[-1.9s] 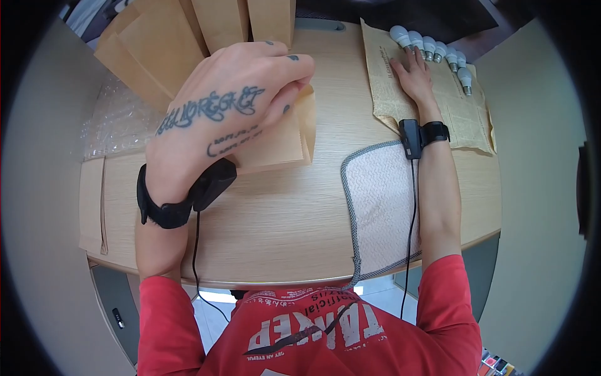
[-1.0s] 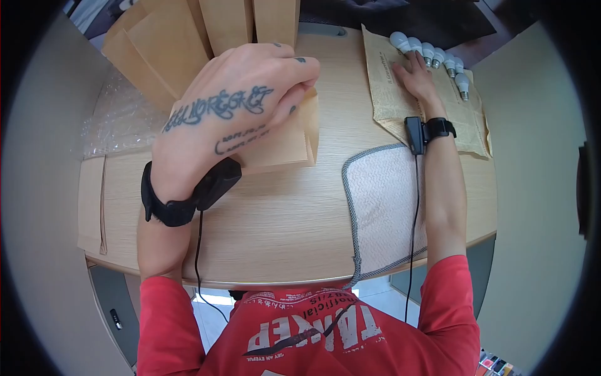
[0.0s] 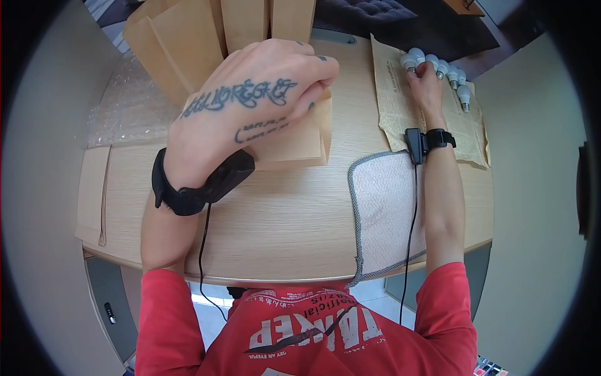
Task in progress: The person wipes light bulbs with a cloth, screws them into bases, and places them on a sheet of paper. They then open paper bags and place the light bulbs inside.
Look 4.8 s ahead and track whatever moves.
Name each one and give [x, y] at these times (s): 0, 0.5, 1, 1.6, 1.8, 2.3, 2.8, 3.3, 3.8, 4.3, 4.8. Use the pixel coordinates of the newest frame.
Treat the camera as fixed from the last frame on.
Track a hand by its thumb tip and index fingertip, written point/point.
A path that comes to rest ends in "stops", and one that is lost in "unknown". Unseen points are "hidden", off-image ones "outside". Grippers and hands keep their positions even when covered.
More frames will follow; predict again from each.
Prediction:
white light bulb: [409, 63] [416, 61] [377, 73] hidden hidden hidden hidden hidden hidden hidden hidden
white light bulb: [417, 55] [417, 55] [417, 55] [417, 55] [417, 55] [417, 55] [417, 55] [417, 55] [416, 64] [414, 68] [406, 65]
brown paper bag: [281, 133] [284, 124] [286, 124] [289, 127] stops
left hand: [307, 81]/[307, 79] [300, 65]/[302, 66] [301, 62]/[304, 60] [307, 61]/[309, 58] [308, 63]/[309, 62] [311, 69]/[309, 68] [305, 69]/[307, 72] [313, 72]/[311, 72] [312, 73]/[309, 75] [309, 72]/[306, 74] [305, 73]/[307, 74]
right hand: [410, 71]/[419, 69] [432, 52]/[431, 49] [412, 59]/[399, 48] [379, 87]/[361, 51] [395, 75]/[379, 44] [468, 46]/[465, 32] [416, 77]/[425, 63] [413, 78]/[420, 65] [412, 77]/[415, 73] [412, 81]/[423, 78] [412, 79]/[419, 78]

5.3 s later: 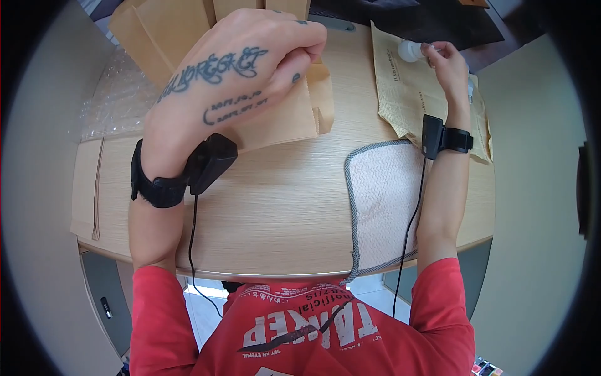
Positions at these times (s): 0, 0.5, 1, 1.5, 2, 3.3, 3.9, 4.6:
white light bulb: [411, 51] [390, 63] hidden hidden hidden hidden hidden hidden
white light bulb: [434, 53] [434, 53] [434, 53] [434, 53] [434, 53] [432, 56] [429, 57] [420, 24]
brown paper bag: [278, 109] [275, 110] [272, 108] [273, 110] [273, 109] [265, 109] stops
left hand: [294, 54]/[296, 55] [295, 53]/[295, 54] [295, 48]/[294, 45] [291, 49]/[292, 47] [288, 48]/[289, 50] [286, 44]/[285, 45] [280, 43]/[279, 46] [285, 46]/[284, 48]
right hand: [423, 46]/[431, 50] [417, 44]/[412, 38] [354, 87]/[330, 50] [380, 69]/[357, 29] [489, 31]/[490, 25] [425, 66]/[430, 61] [426, 66]/[429, 60] [434, 19]/[441, 18]

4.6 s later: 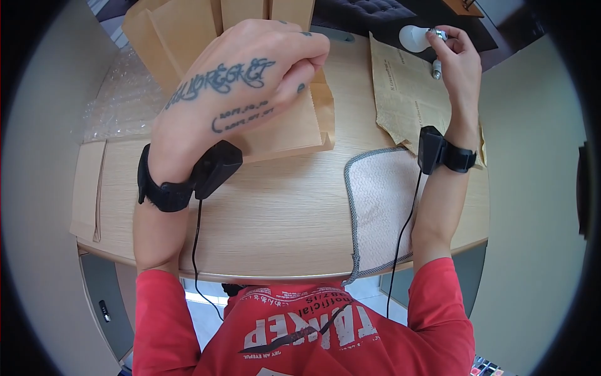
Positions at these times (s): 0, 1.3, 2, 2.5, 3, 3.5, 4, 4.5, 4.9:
brown paper bag: [279, 120] [278, 119] [279, 119] [279, 113] [279, 113] [282, 110] [303, 84] [328, 86] [315, 83]
left hand: [298, 61]/[297, 62] [299, 58]/[299, 58] [295, 51]/[296, 49] [292, 53]/[296, 51] [293, 54]/[297, 51] [291, 46]/[299, 47] [284, 24]/[293, 24] [265, 11]/[279, 6] [283, 114]/[285, 85]
right hand: [430, 33]/[437, 31] [363, 80]/[346, 52] [328, 90]/[339, 106] [337, 104]/[339, 113] [329, 113]/[341, 115] [332, 104]/[344, 108] [379, 47]/[371, 59] [386, 47]/[373, 40] [332, 150]/[325, 126]

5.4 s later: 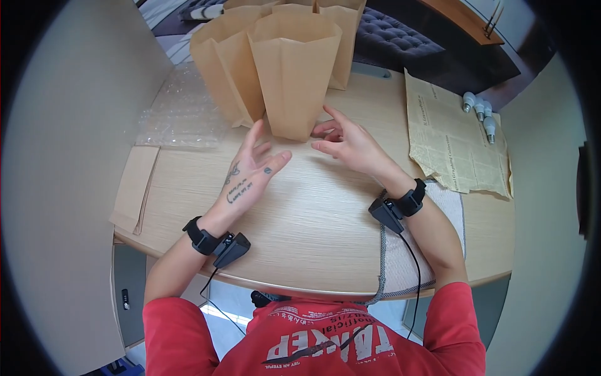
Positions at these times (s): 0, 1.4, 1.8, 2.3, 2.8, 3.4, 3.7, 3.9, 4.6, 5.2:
brown paper bag: [134, 189] [134, 189] [139, 184] [130, 172] [183, 158] [266, 98] [269, 98] [270, 101] [282, 113] [344, 115]
left hand: [287, 153]/[260, 122] [129, 188]/[129, 180] [124, 224]/[126, 210] [104, 190]/[104, 183] [102, 168]/[102, 155] [163, 130]/[158, 113] [171, 135]/[165, 117] [173, 135]/[169, 118] [181, 135]/[173, 121] [261, 123]/[264, 105]
right hand: [317, 144]/[326, 104] [317, 141]/[312, 108] [317, 142]/[311, 110] [320, 141]/[312, 115] [330, 153]/[333, 154] [377, 108]/[371, 104] [379, 109]/[372, 93] [380, 102]/[372, 88] [388, 113]/[372, 108] [421, 126]/[397, 95]

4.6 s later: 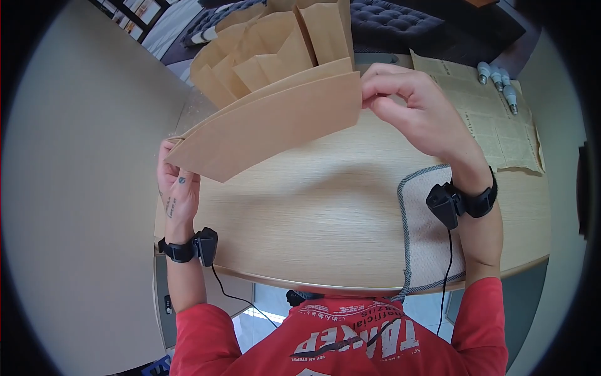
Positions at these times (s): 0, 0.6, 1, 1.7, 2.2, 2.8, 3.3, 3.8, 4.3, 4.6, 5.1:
brown paper bag: [269, 121] [333, 110] [362, 135] [356, 147] [361, 157] [357, 162] [360, 162] [359, 154] [353, 134] [344, 133] [351, 133]
left hand: [190, 155]/[183, 144] [261, 132]/[264, 114] [293, 130]/[299, 118] [272, 127]/[279, 119] [285, 134]/[286, 142] [282, 135]/[287, 139] [286, 138]/[290, 143] [274, 130]/[278, 143] [273, 128]/[283, 140] [271, 125]/[281, 137] [264, 129]/[280, 145]
right hand: [373, 99]/[358, 97] [410, 106]/[379, 78] [412, 137]/[393, 107] [413, 148]/[406, 135] [394, 166]/[383, 150] [379, 174]/[367, 154] [383, 173]/[373, 154] [418, 150]/[406, 136] [429, 162]/[409, 129] [381, 168]/[365, 138] [403, 132]/[389, 108]

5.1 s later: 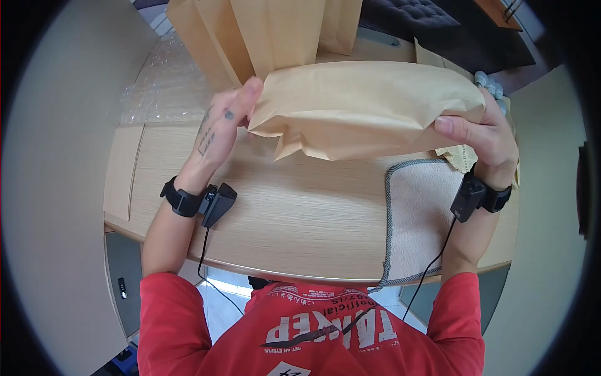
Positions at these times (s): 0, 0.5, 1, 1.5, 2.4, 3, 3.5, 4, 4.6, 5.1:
white light bulb: [481, 79] [481, 79] [481, 79] [481, 79] [481, 79] [481, 79] [481, 79] [481, 79] [481, 85] [476, 47]
brown paper bag: [364, 111] [378, 103] [380, 127] [375, 133] [316, 171] [317, 163] [337, 159] [331, 154] [339, 156] [348, 153]
left hand: [257, 87]/[267, 110] [296, 132]/[296, 118] [281, 154]/[284, 150] [247, 126]/[209, 128] [321, 115]/[367, 108] [339, 91]/[356, 85] [343, 84]/[355, 83] [336, 82]/[348, 81] [344, 82]/[358, 82] [343, 75]/[359, 79]
right hand: [437, 127]/[419, 96] [452, 138]/[433, 91] [460, 127]/[443, 89] [429, 169]/[411, 125] [384, 182]/[366, 170] [405, 158]/[386, 139] [472, 82]/[479, 78] [470, 88]/[476, 81] [479, 91]/[482, 84] [479, 43]/[481, 40]

